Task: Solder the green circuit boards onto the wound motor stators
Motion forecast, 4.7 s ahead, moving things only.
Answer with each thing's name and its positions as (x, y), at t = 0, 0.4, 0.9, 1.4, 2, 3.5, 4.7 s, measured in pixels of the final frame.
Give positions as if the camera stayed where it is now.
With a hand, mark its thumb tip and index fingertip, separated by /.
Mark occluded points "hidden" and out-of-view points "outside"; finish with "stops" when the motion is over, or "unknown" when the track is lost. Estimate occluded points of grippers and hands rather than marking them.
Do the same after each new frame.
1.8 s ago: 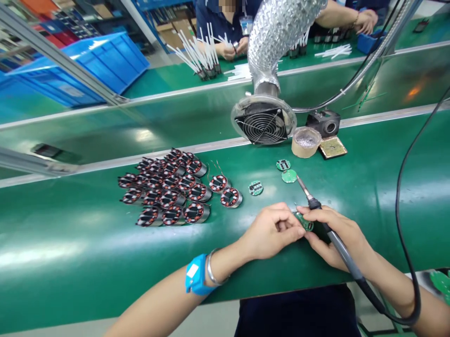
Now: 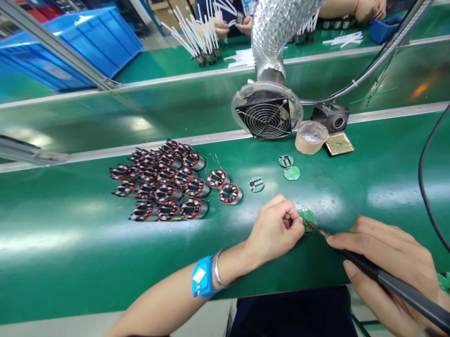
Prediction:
soldering iron: (376, 273) (376, 273) (335, 236) (330, 234) (329, 230) (320, 236) (321, 239)
green circuit board with attached stator: (307, 221) (306, 221) (305, 222) (300, 225) (298, 221) (300, 227) (298, 226)
left hand: (297, 222)/(296, 227) (296, 221)/(295, 227) (298, 226)/(297, 225) (293, 227)/(297, 219) (292, 229)/(295, 219) (305, 240)/(306, 215) (291, 219)/(284, 226)
right hand: (352, 261)/(332, 249) (354, 258)/(334, 246) (319, 232)/(310, 229) (312, 229)/(300, 227) (307, 231)/(302, 221) (296, 238)/(304, 219) (300, 236)/(303, 221)

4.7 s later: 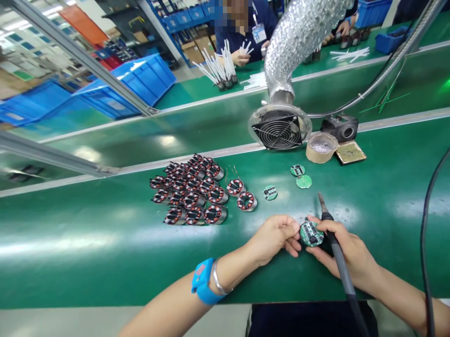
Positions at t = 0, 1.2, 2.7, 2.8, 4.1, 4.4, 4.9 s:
soldering iron: (335, 247) (334, 251) (314, 221) (309, 224) (325, 231) stops
green circuit board with attached stator: (311, 233) (311, 232) (305, 265) stops
wound motor stator: (246, 201) (246, 201) (289, 217) (291, 220) (306, 227) stops
left hand: (304, 226)/(298, 233) (295, 255)/(306, 231) (291, 214)/(284, 211) (288, 210)/(283, 215) (274, 232)/(265, 240) (290, 243)/(280, 248) (265, 234)/(262, 240)
right hand: (314, 244)/(316, 228) (314, 245)/(312, 231) (292, 234)/(297, 211) (291, 232)/(294, 212) (312, 237)/(311, 225) stops

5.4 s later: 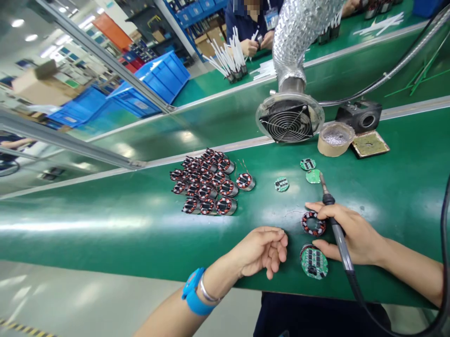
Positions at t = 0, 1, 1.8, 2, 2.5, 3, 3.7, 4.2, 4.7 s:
soldering iron: (337, 231) (307, 238) (312, 242) (312, 241) (311, 240) (340, 229) (348, 235) stops
round green circuit board: (281, 184) (281, 184) (281, 184) (281, 184) (281, 184) (282, 184) (312, 218) stops
left hand: (284, 233)/(285, 246) (292, 240)/(284, 243) (275, 233)/(275, 239) (283, 237)/(282, 238) (281, 238)/(285, 236) (275, 193)/(279, 185) (290, 210)/(299, 211) (304, 227)/(303, 223) (314, 231)/(305, 228)
right hand: (318, 238)/(318, 222) (296, 233)/(292, 238) (301, 235)/(298, 242) (302, 234)/(299, 243) (302, 234)/(295, 239) (313, 225)/(313, 219) (316, 231)/(320, 220) (317, 232)/(315, 222) (321, 227)/(318, 222)

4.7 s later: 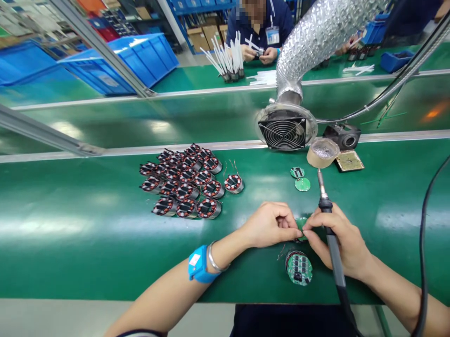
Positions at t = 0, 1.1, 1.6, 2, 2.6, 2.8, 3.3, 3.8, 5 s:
soldering iron: (332, 240) (344, 293) (341, 294) (335, 259) (343, 258) (341, 286) (335, 288) (339, 291) (338, 265)
left hand: (303, 236)/(294, 233) (296, 231)/(294, 234) (296, 231)/(295, 234) (295, 231)/(294, 235) (296, 233)/(298, 233) (295, 232)/(295, 235) (293, 231)/(295, 235) (293, 231)/(295, 234) (302, 240)/(297, 242)
right hand: (310, 233)/(310, 227) (335, 280)/(318, 266) (337, 285)/(317, 272) (317, 239)/(306, 230) (326, 246)/(314, 226) (337, 282)/(318, 262) (333, 289)/(310, 271) (336, 291)/(317, 275) (312, 242)/(305, 237)

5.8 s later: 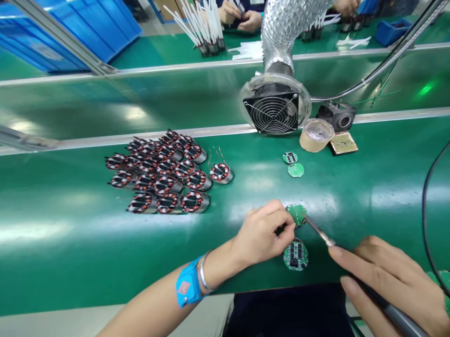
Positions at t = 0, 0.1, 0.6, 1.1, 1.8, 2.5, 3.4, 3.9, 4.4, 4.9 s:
soldering iron: (366, 286) (364, 290) (347, 283) (368, 282) (331, 240) (322, 224) (359, 266) (355, 269) (366, 244) (335, 231)
left hand: (289, 224)/(291, 228) (289, 223)/(291, 228) (290, 221)/(291, 228) (290, 221)/(291, 227) (297, 230)/(295, 229) (293, 216)/(285, 220) (287, 217)/(285, 222) (287, 216)/(285, 222) (289, 217)/(286, 222) (293, 228)/(291, 211)
right hand: (347, 267)/(330, 250) (348, 270)/(327, 256) (340, 275)/(314, 262) (347, 261)/(330, 249) (308, 225)/(298, 214) (302, 214)/(288, 209) (341, 253)/(321, 243) (339, 254)/(320, 247) (336, 228)/(326, 213) (307, 223)/(301, 217)

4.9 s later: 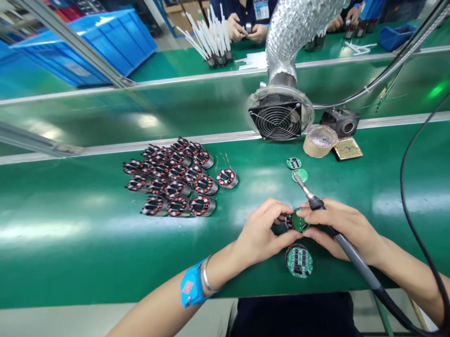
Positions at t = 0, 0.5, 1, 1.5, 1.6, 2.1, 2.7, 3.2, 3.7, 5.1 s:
soldering iron: (338, 238) (330, 242) (332, 239) (336, 239) (335, 239) (337, 232) (341, 228) (324, 236) (325, 240) (326, 240)
left hand: (297, 234)/(295, 217) (292, 234)/(292, 222) (295, 234)/(289, 230) (293, 232)/(289, 228) (294, 232)/(289, 228) (296, 246)/(309, 226) (307, 242)/(309, 219) (301, 239)/(307, 217) (303, 239)/(307, 216) (284, 220)/(283, 225)
right hand: (311, 229)/(305, 223) (308, 227)/(298, 226) (304, 238)/(305, 229) (302, 237)/(311, 227) (302, 237)/(312, 229) (303, 248)/(315, 219) (308, 252)/(319, 220) (302, 238)/(307, 219) (303, 237)/(307, 225) (300, 239)/(308, 225)

